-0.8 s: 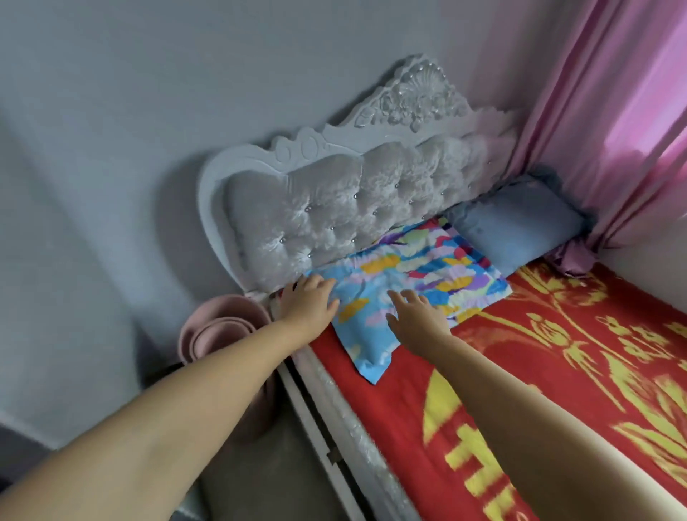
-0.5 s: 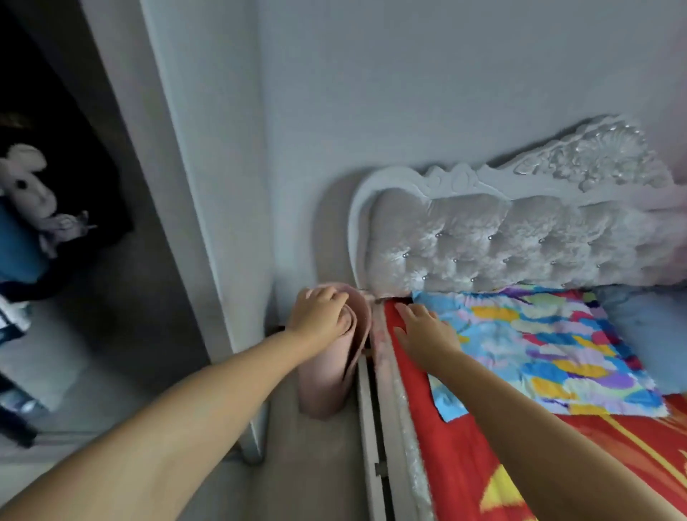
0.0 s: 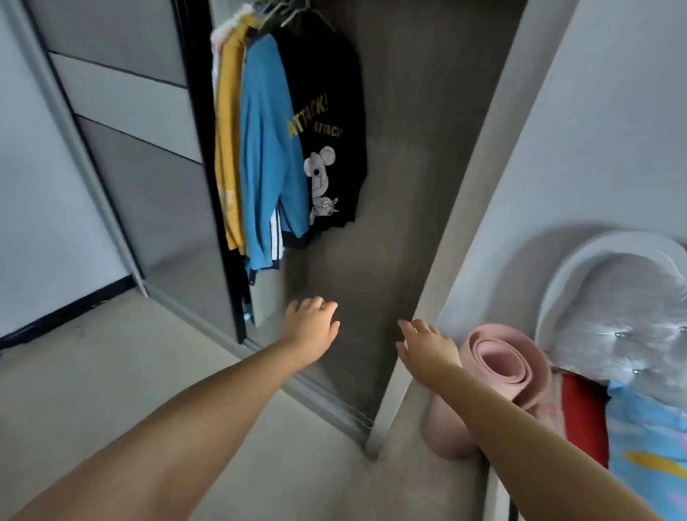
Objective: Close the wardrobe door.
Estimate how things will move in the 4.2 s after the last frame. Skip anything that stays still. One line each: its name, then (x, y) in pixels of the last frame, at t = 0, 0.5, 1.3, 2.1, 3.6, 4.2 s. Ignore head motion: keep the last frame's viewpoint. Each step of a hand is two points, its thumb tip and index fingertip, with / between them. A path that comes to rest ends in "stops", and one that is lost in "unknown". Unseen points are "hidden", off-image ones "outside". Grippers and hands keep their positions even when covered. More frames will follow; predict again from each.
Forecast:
gray sliding wardrobe door with white stripe: (131, 107) (131, 107) (124, 97) (132, 99) (263, 132) (276, 138)
left hand: (337, 319)/(334, 305) (160, 239)/(162, 228) (178, 121)/(187, 91) (211, 125)/(225, 102) (347, 155)/(370, 98) (367, 160)/(397, 103)
right hand: (398, 338)/(400, 320) (237, 252)/(243, 241) (194, 129)/(213, 118) (229, 139)/(248, 133) (373, 163)/(416, 158) (398, 173)/(443, 168)

